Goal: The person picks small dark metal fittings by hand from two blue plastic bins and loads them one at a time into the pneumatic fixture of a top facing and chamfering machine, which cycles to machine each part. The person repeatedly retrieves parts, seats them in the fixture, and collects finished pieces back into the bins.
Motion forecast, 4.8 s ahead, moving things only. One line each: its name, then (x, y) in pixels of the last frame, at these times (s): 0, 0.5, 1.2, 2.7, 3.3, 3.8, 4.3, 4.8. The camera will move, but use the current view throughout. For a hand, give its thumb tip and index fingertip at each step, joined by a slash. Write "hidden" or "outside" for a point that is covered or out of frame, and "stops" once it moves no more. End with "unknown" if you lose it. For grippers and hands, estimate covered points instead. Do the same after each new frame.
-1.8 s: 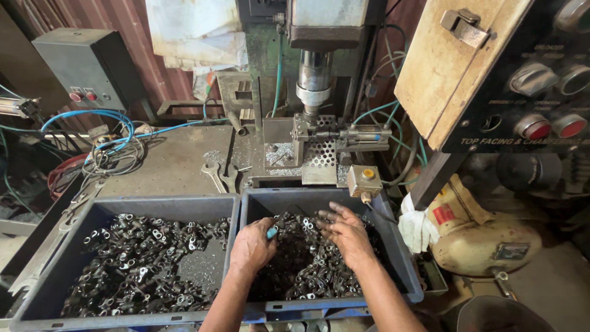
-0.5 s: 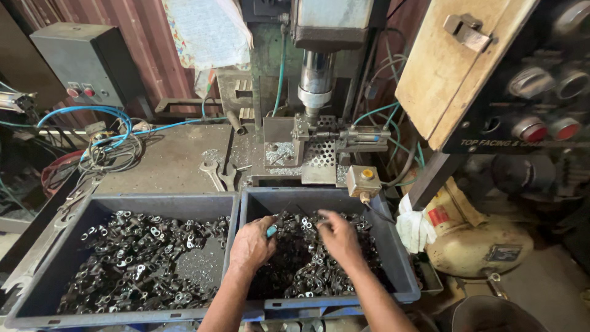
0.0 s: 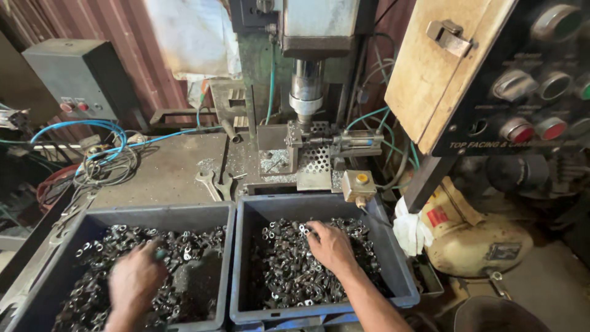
thin metal file with blue handle: (159, 245) (125, 273) (129, 252) (267, 174) (299, 145) (278, 182) (268, 216) (274, 217)
small dark metal fitting: (306, 136) (306, 136) (306, 136) (306, 136) (309, 142) (302, 175) hidden hidden
small dark metal fitting: hidden hidden (136, 269) (322, 216) (317, 216) (315, 217) (317, 215) (317, 152)
left hand: (156, 260)/(158, 242) (132, 286)/(130, 297) (147, 267)/(140, 264) (273, 185)/(272, 176) (288, 148)/(285, 152) (275, 191)/(274, 184) (264, 225)/(263, 218) (268, 230)/(268, 218)
right hand: (309, 235)/(310, 225) (315, 229)/(321, 214) (308, 231)/(311, 220) (312, 222)/(312, 217) (313, 219)/(313, 220) (317, 216)/(316, 221) (327, 215)/(324, 214) (330, 151)/(331, 151)

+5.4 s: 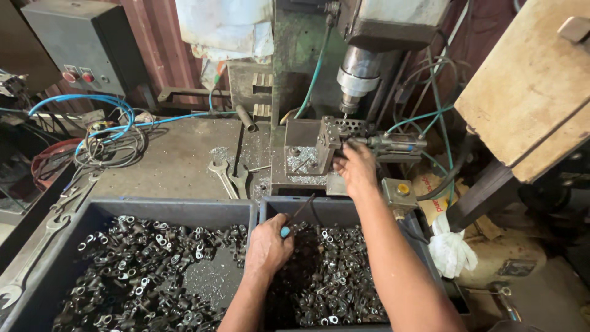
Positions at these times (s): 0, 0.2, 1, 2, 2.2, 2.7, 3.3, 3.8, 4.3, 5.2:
thin metal file with blue handle: (295, 217) (296, 214) (293, 210) (113, 231) (106, 244) (103, 245) (104, 244) (338, 250) (334, 229) (317, 141)
small dark metal fitting: hidden hidden hidden hidden hidden hidden (106, 254) (354, 286) (365, 281) (358, 284)
left hand: (288, 230)/(287, 218) (289, 230)/(288, 216) (286, 228)/(284, 213) (124, 258)/(122, 254) (116, 258)/(113, 262) (112, 253)/(108, 261) (113, 256)/(106, 260) (342, 273)/(333, 269) (340, 246)/(332, 232) (308, 144)/(306, 149)
right hand: (345, 146)/(347, 141) (354, 168)/(358, 152) (369, 248)/(376, 226) (343, 289)/(351, 267) (346, 288)/(355, 268) (344, 287)/(351, 266) (340, 286)/(348, 269) (341, 284)/(342, 261) (332, 282)/(332, 270) (330, 293)/(332, 277)

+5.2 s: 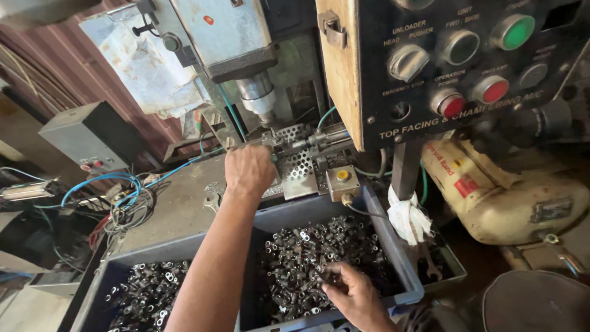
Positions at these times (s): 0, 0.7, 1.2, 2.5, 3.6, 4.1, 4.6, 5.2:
thin metal file with blue handle: (271, 156) (279, 241) (278, 239) (282, 235) (279, 232) (261, 229) (151, 277) (149, 300)
small dark metal fitting: (326, 275) (314, 252) (293, 166) (279, 149) stops
left hand: (262, 162)/(264, 166) (273, 248)/(273, 244) (278, 249)/(275, 244) (278, 246)/(274, 244) (275, 243)/(270, 240) (262, 234)/(261, 230) (167, 288)/(167, 283) (162, 316)/(159, 320)
right hand: (326, 288)/(326, 273) (339, 248)/(335, 249) (315, 156)/(317, 157) (314, 163)/(316, 152) (336, 239)/(341, 226) (338, 272)/(341, 259) (339, 273)/(342, 259) (341, 273)/(344, 255)

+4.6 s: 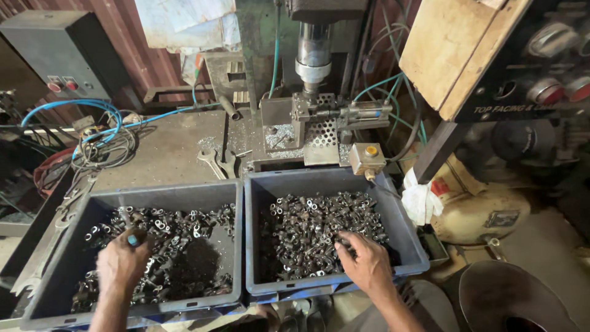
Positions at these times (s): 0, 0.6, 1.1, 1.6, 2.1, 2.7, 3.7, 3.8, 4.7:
thin metal file with blue handle: (128, 224) (115, 249) (105, 256) (107, 260) (111, 255) (142, 234) (315, 202) (291, 180) (268, 186)
small dark metal fitting: (313, 113) (313, 113) (313, 113) (313, 113) (313, 113) (313, 113) (313, 113) (313, 113) (305, 160)
small dark metal fitting: hidden hidden hidden hidden hidden (158, 244) (351, 230) (346, 230) (332, 236)
left hand: (146, 238)/(145, 233) (128, 267)/(124, 272) (118, 270)/(114, 271) (114, 278)/(109, 281) (118, 267)/(116, 279) (164, 252)/(155, 243) (319, 222)/(317, 200) (298, 191)/(299, 176) (264, 194)/(262, 183)
right hand: (338, 246)/(342, 233) (342, 245)/(347, 230) (340, 246)/(347, 226) (358, 250)/(353, 224) (341, 243)/(346, 226) (336, 245)/(342, 227) (349, 241)/(349, 223) (343, 240)/(341, 227) (333, 246)/(331, 240)

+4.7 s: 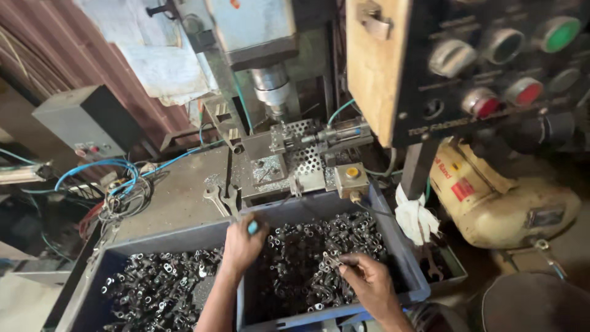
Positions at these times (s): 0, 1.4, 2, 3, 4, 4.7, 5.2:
thin metal file with blue handle: (267, 216) (284, 236) (285, 232) (283, 227) (200, 243) (204, 256) (200, 253)
small dark metal fitting: (334, 262) (303, 142) (289, 143) stops
left hand: (265, 225)/(262, 214) (282, 248)/(281, 236) (281, 246)/(278, 238) (280, 240)/(277, 233) (202, 258)/(205, 254) (213, 272)/(215, 279) (209, 267)/(210, 268)
right hand: (341, 270)/(339, 263) (319, 141)/(321, 138) (364, 173)/(371, 164) (351, 189)/(366, 161) (339, 273)/(346, 250) (352, 268)/(359, 239) (350, 271)/(364, 235)

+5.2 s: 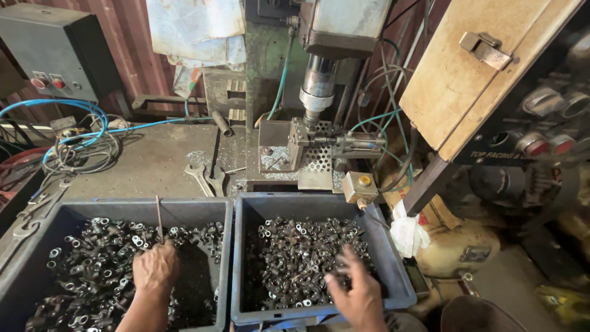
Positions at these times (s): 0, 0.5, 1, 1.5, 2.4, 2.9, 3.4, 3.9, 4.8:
thin metal file with blue handle: (161, 232) (85, 226) (62, 252) (144, 248) (286, 207) (294, 148) (257, 204) (268, 221) (270, 222)
small dark metal fitting: (313, 139) (313, 139) (313, 139) (313, 139) (313, 139) (312, 140) (304, 178) hidden hidden
small dark metal fitting: hidden hidden hidden (150, 245) (334, 262) (322, 260) (318, 258) (321, 214) (316, 146)
left hand: (169, 249)/(169, 251) (104, 250)/(101, 250) (98, 272)/(87, 273) (149, 244)/(140, 239) (286, 229)/(282, 197) (287, 152)/(280, 155) (252, 214)/(251, 206) (259, 237)/(260, 224) (263, 238)/(265, 224)
right hand: (331, 276)/(351, 244) (329, 276)/(352, 244) (337, 272)/(361, 241) (324, 275)/(334, 250) (328, 267)/(332, 251) (321, 268)/(323, 249) (318, 271)/(320, 251) (333, 215)/(331, 213) (320, 146)/(321, 145)

